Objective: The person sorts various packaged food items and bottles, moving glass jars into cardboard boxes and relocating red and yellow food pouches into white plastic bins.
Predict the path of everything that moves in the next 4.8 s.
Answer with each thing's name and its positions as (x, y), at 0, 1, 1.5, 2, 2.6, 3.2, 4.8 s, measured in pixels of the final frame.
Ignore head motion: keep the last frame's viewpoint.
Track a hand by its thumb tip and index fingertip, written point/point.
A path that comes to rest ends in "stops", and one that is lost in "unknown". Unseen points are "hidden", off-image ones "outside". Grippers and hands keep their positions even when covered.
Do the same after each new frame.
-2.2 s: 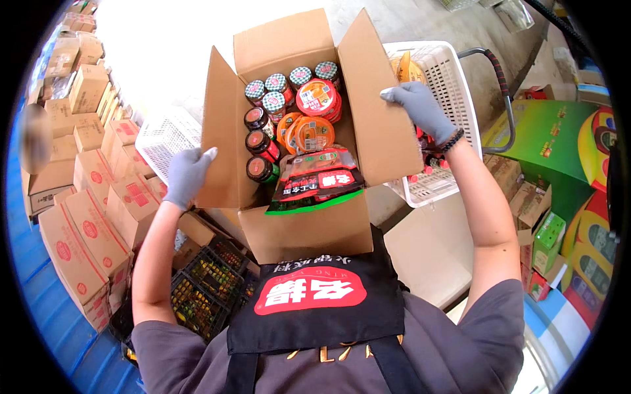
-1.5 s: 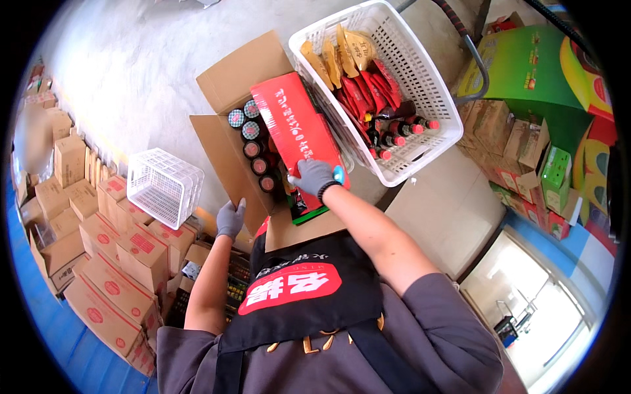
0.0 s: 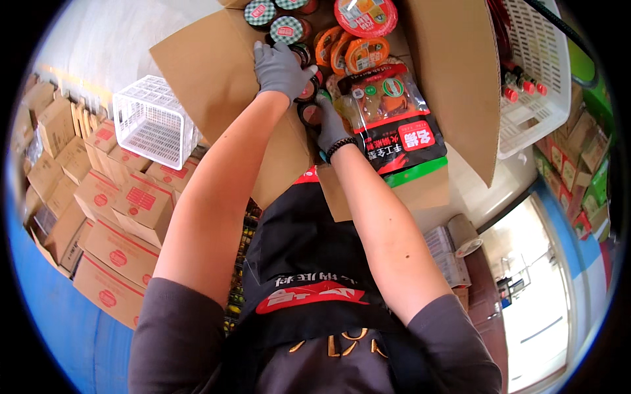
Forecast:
green-label glass sauce jar: (299, 56) (396, 61) (426, 53) (389, 60) (435, 270) outside hidden
green-label glass sauce jar: (313, 115) (408, 102) (412, 78) (432, 71) (451, 267) outside hidden
red-label glass sauce jar: (307, 90) (307, 90) (307, 90) (329, 42) (357, 148) (506, 304) hidden
left hand: (312, 68)/(279, 51) (300, 66)/(282, 68) (299, 72)/(292, 77) (332, 49)/(329, 67) (273, 168)/(286, 155) (472, 354)/(472, 292) unknown
right hand: (319, 95)/(310, 102) (326, 120)/(311, 113) (324, 107)/(316, 101) (344, 87)/(323, 81) (363, 219)/(339, 189) (480, 360)/(486, 334) unknown

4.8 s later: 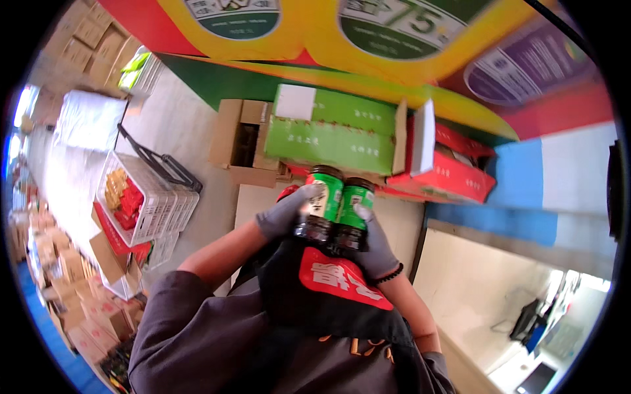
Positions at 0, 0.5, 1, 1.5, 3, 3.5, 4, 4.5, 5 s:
green-label glass sauce jar: (318, 203) (356, 98) (305, 107) (325, 110) (346, 101) stops
green-label glass sauce jar: (353, 214) (384, 122) (393, 130) (394, 147) (414, 174) (381, 153) (387, 139) (381, 137) (386, 138)
green cardboard carton: (333, 130) (333, 130) (333, 130) (333, 130) (356, 128) (332, 128) stops
red cardboard carton: (449, 165) (449, 165) (449, 165) (449, 165) (449, 165) (449, 165) (449, 165) (436, 164) (436, 174)
left hand: (317, 186)/(333, 197) (357, 84)/(367, 100) (310, 94)/(309, 103) (312, 119)/(318, 102) (334, 168)/(339, 140) (326, 154)/(335, 138) (365, 159)/(371, 132) (374, 152)/(383, 122) (380, 153)/(385, 122)
right hand: (358, 206)/(339, 201) (399, 110)/(377, 111) (409, 120)/(377, 119) (405, 133)/(383, 139) (426, 163)/(400, 170) (390, 138)/(374, 144) (428, 155)/(410, 158) (459, 178)/(464, 169) (448, 215)/(450, 212)

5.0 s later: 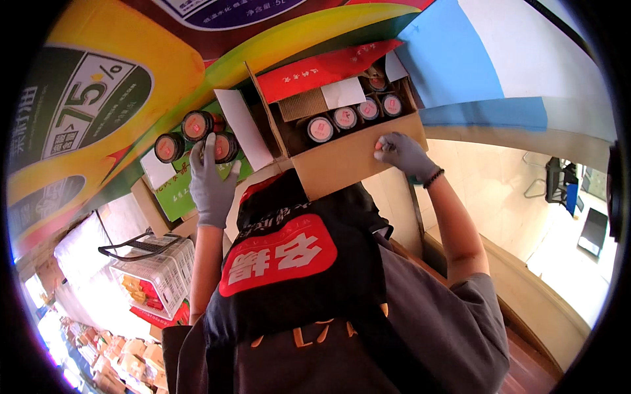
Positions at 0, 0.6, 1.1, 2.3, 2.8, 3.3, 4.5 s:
red cardboard carton: (340, 110) (335, 100) (339, 94) (344, 105) (345, 102) (345, 103) (342, 108)
left hand: (234, 163)/(212, 135) (254, 195)/(240, 171) (327, 166)/(325, 148) (316, 163)/(307, 147) (316, 164)/(307, 147) (316, 163)/(306, 145) (292, 168)/(276, 169)
right hand: (376, 155)/(380, 146) (345, 60)/(339, 54) (342, 55)/(330, 47) (374, 100)/(370, 86) (387, 47)/(378, 35) (404, 76)/(392, 57) (388, 90)/(381, 86)

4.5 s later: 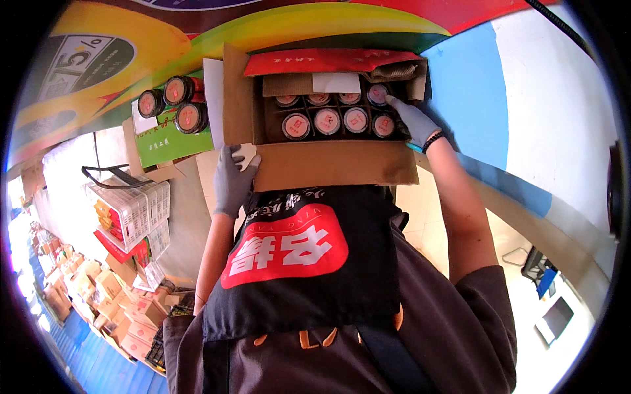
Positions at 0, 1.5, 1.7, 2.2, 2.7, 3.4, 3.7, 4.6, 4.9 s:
red cardboard carton: (333, 110) (317, 122) (319, 119) (320, 112) stops
left hand: (257, 155)/(244, 151) (258, 147)/(251, 133) (257, 141)/(251, 128) (258, 138)/(251, 130) stops
right hand: (391, 108)/(388, 101) (347, 105)/(345, 106) (344, 107)/(340, 105) (387, 81)/(377, 73) (372, 106)/(371, 98) (372, 101)/(374, 98) (376, 107)/(377, 107) (380, 105)/(388, 99) (390, 94)/(390, 97)

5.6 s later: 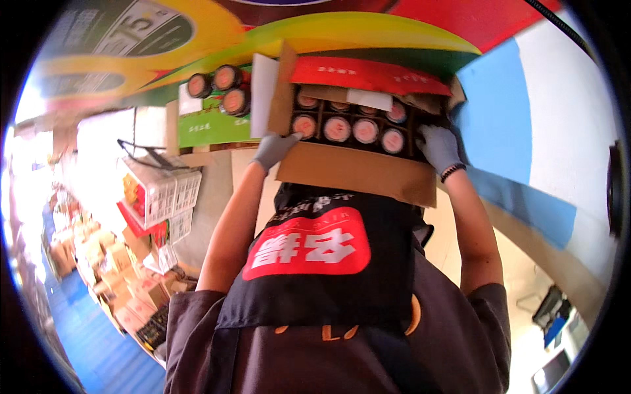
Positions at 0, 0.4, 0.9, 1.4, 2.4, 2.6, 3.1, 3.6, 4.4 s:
green-label glass sauce jar: (201, 86) (201, 86) (201, 86) (198, 92) (437, 116) (440, 117) (445, 115) stops
green-label glass sauce jar: (237, 101) (237, 101) (237, 104) (287, 137) (432, 155) (424, 151) stops
left hand: (297, 137)/(288, 133) (260, 151)/(261, 146) (204, 116)/(186, 96) (208, 93)/(192, 82) (438, 137)/(437, 100) (439, 135)/(443, 102) (444, 129)/(453, 101) (414, 159)/(412, 130) (410, 153)/(413, 141)
right hand: (420, 136)/(422, 128) (362, 113)/(368, 106) (236, 122)/(245, 91) (291, 157)/(330, 114) (418, 162)/(440, 141) (412, 160)/(430, 142) (423, 121)/(451, 105) (430, 119)/(454, 109) (429, 116)/(451, 112)

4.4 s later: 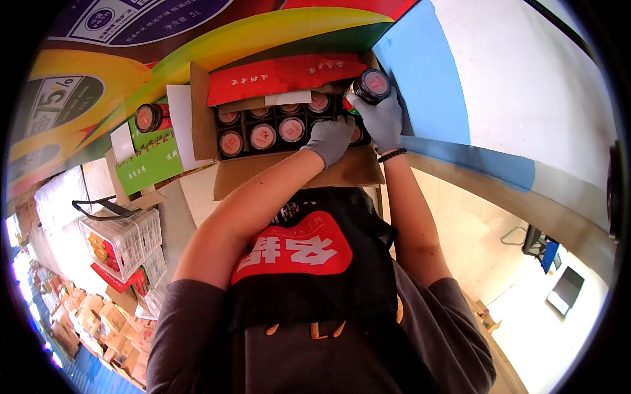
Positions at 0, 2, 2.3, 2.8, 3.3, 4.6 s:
red-label glass sauce jar: (153, 117) (153, 117) (153, 117) (153, 117) (153, 117) (202, 77)
red cardboard carton: (288, 116) (294, 103) (287, 101) (287, 103) (278, 101) (279, 99)
left hand: (343, 136)/(343, 124) (303, 136)/(315, 107) (279, 152)/(290, 129) (296, 152)/(301, 125) (222, 147)/(192, 124) (263, 146)/(264, 129)
right hand: (352, 97)/(375, 86) (335, 143)/(349, 119) (330, 148)/(330, 146) (337, 134)/(335, 137) (235, 115)/(231, 95) (206, 84)/(227, 37)

